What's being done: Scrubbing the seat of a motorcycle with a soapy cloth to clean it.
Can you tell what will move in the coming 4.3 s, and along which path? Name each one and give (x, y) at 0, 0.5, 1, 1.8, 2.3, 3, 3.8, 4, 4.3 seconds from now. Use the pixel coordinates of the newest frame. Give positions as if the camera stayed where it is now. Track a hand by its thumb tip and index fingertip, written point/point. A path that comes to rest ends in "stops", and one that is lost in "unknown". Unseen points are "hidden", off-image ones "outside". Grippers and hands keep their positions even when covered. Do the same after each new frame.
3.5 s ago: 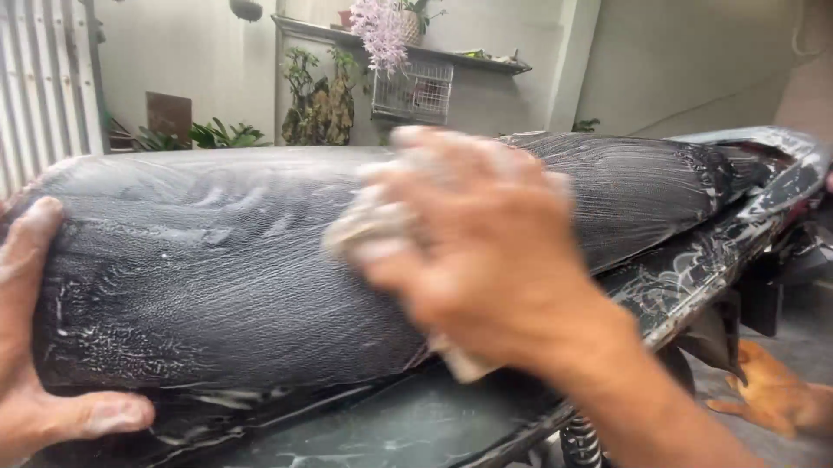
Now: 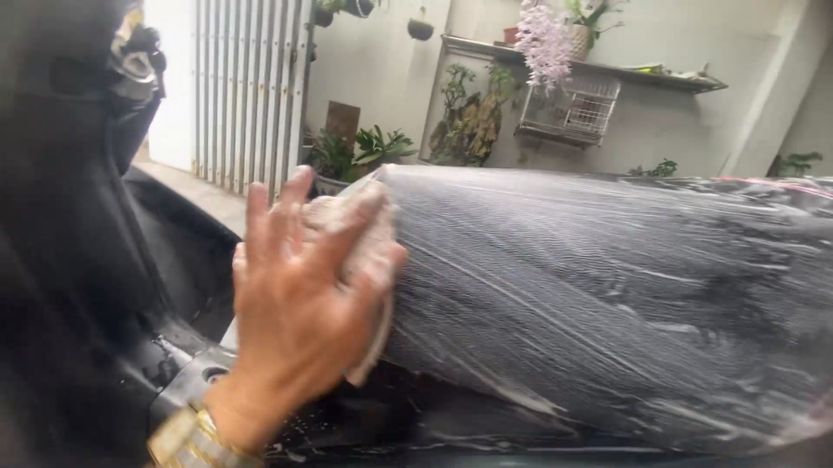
soapy beige cloth: (362, 247) outside outside outside outside outside outside outside outside
left hand: (419, 262)/(401, 199) outside (818, 382)/(793, 197) (655, 458)/(702, 268) (677, 438)/(697, 270) (675, 443)/(690, 274) (651, 443)/(675, 275) (664, 436)/(667, 274) (684, 434)/(671, 268)

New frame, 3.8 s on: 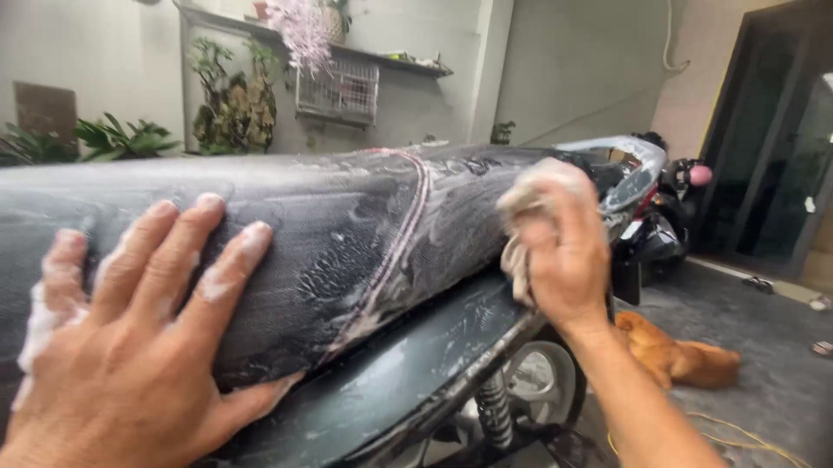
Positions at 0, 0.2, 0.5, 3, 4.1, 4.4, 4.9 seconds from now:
soapy beige cloth: (527, 214) (464, 307) (512, 307) hidden (480, 382) (548, 333) (494, 399)
left hand: (289, 389)/(255, 233) (294, 379)/(250, 234) (302, 370)/(252, 227) (284, 356)/(226, 219) (271, 386)/(200, 217) unknown
right hand: (527, 212)/(512, 200) (486, 340)/(455, 298) (499, 323)/(503, 283) unknown

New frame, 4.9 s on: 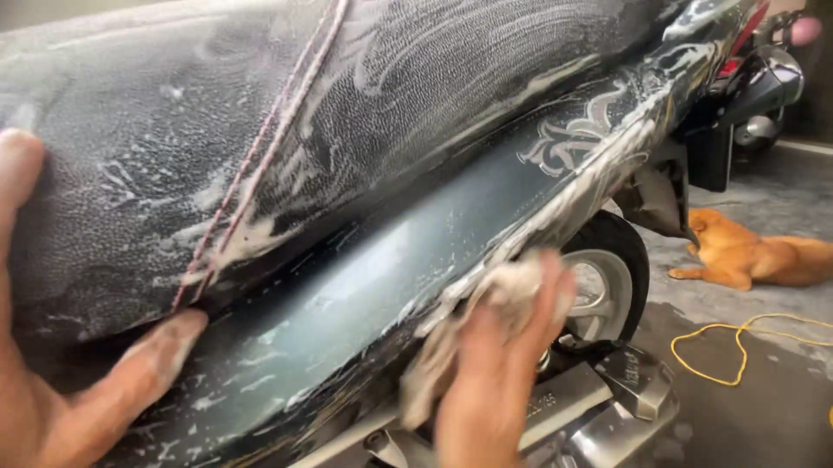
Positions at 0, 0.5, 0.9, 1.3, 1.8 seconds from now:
soapy beige cloth: (475, 312) (528, 270) (468, 297) (387, 274) (305, 313)
right hand: (513, 292)/(579, 256) (548, 261)/(596, 230) (488, 287)/(556, 238) (389, 262)/(393, 234) (262, 305)/(295, 291)

